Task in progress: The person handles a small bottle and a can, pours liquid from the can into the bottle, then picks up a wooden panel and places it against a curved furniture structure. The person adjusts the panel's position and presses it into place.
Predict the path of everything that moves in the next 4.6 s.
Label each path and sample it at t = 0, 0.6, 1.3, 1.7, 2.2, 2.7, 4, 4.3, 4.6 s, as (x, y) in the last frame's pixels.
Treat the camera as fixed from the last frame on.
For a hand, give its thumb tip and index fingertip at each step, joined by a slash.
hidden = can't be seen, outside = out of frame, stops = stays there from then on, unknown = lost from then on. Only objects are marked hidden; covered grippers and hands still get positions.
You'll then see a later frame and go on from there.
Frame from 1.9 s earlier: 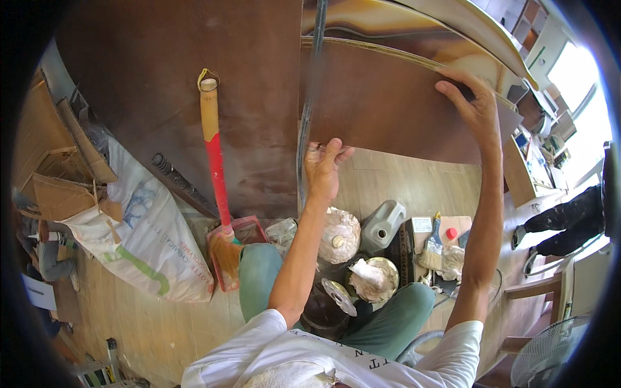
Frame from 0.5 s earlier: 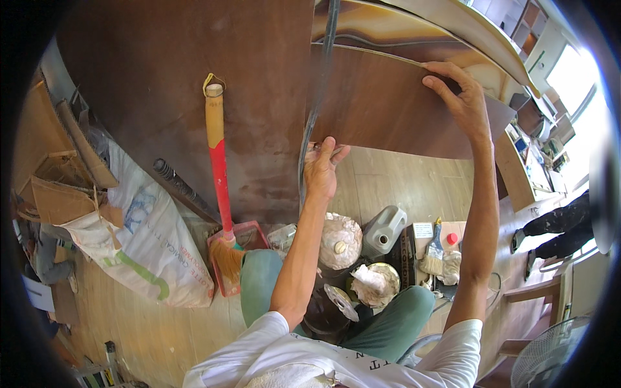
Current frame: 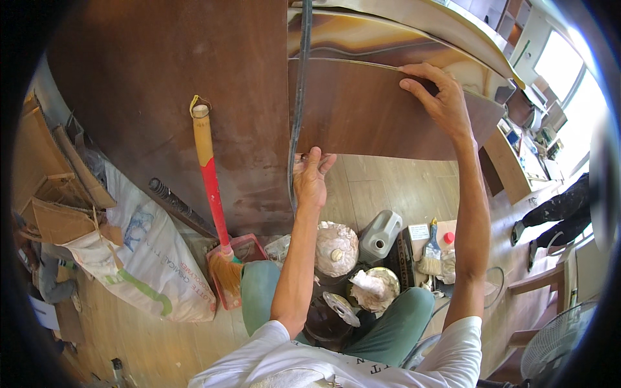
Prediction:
left hand: (317, 149)/(308, 150) (313, 147)/(311, 152) (301, 148)/(301, 150) stops

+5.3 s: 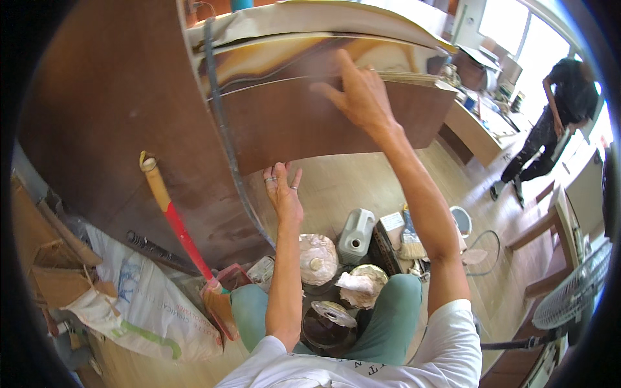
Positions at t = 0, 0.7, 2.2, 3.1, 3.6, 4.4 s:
dark brown wooden panel: (332, 116) (328, 116) (335, 114) (329, 113) (347, 109) (352, 107)
left hand: (273, 165)/(277, 166) (290, 161)/(291, 164) (290, 165)/(291, 167) (306, 133)/(287, 98) (315, 127)/(302, 94) (343, 100)/(364, 76)
right hand: (316, 87)/(333, 68) (385, 79)/(395, 74) (383, 76)/(394, 76) (385, 76)/(394, 74) (433, 87)/(429, 86) (428, 84)/(425, 83)

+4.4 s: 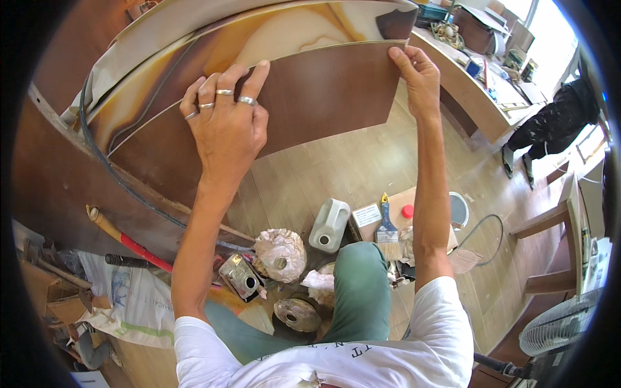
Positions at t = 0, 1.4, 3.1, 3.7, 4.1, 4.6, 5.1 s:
dark brown wooden panel: (272, 105) (284, 101) (246, 121) (188, 150) (212, 135) (223, 129) (248, 117)
left hand: (249, 103)/(268, 66) (264, 96)/(265, 67) (189, 145)/(196, 133) (153, 182)/(151, 184) (154, 169)/(150, 166) (147, 175)/(147, 168) (147, 172)/(149, 164)
right hand: (394, 52)/(392, 50) (386, 50)/(417, 52) (333, 68)/(370, 54) (139, 146)/(148, 144) (191, 124)/(210, 94) (318, 66)/(362, 52) (397, 57)/(410, 54)

